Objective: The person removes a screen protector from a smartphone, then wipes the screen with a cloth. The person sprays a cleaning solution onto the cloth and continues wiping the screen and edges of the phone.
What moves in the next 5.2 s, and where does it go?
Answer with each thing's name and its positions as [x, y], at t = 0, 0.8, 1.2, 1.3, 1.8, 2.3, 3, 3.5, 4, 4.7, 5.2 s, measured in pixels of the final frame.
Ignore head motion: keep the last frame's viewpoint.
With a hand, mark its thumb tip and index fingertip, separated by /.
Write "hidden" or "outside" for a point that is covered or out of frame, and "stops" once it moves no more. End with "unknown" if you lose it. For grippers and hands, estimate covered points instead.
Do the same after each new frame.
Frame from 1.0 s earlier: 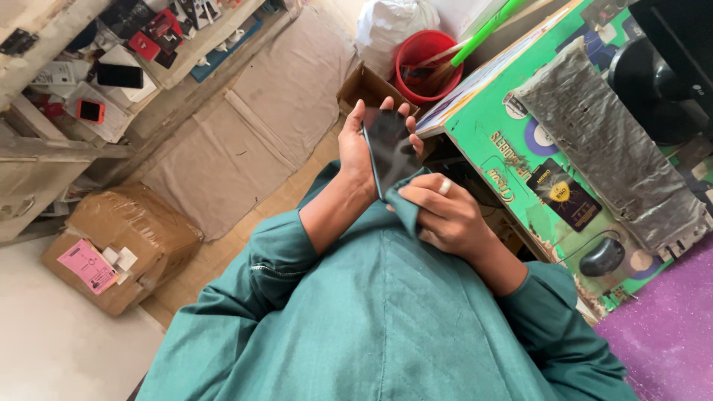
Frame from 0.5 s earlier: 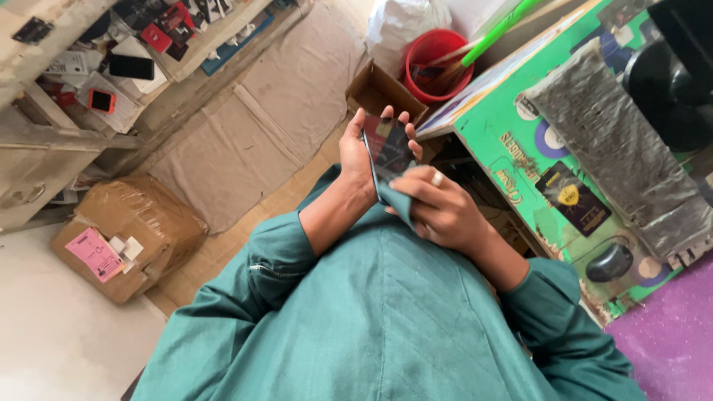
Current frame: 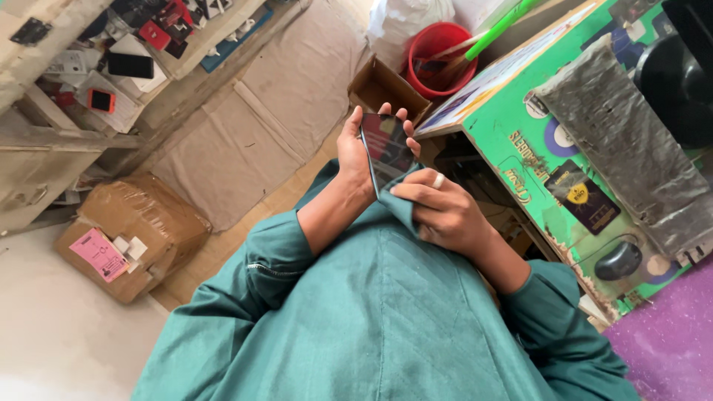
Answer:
black smartphone: [388, 153] [378, 153] [373, 154] [369, 154] [374, 156] [386, 161] [399, 155] [409, 171] [416, 162] [429, 168] [429, 169]
small teal cloth: [400, 204] [391, 208] [384, 209] [391, 212] [377, 209] [374, 201] [420, 206] [440, 216] [448, 212] [446, 223] [451, 228]
left hand: [361, 103]/[387, 103] [354, 101]/[380, 103] [349, 99]/[375, 101] [346, 100]/[372, 102] [350, 102]/[378, 102] [365, 101]/[397, 103] [370, 93]/[406, 89] [384, 111]/[421, 106] [386, 108]/[415, 103] [405, 111]/[437, 110] [405, 112]/[437, 110]
right hand: [413, 216]/[403, 203] [395, 221]/[391, 200] [393, 221]/[387, 204] [399, 224]/[393, 205] [379, 226]/[376, 209] [397, 210]/[392, 199] [432, 219]/[430, 206] [454, 216]/[446, 209] [460, 217]/[462, 213] [469, 236]/[467, 224] [471, 233]/[475, 228]

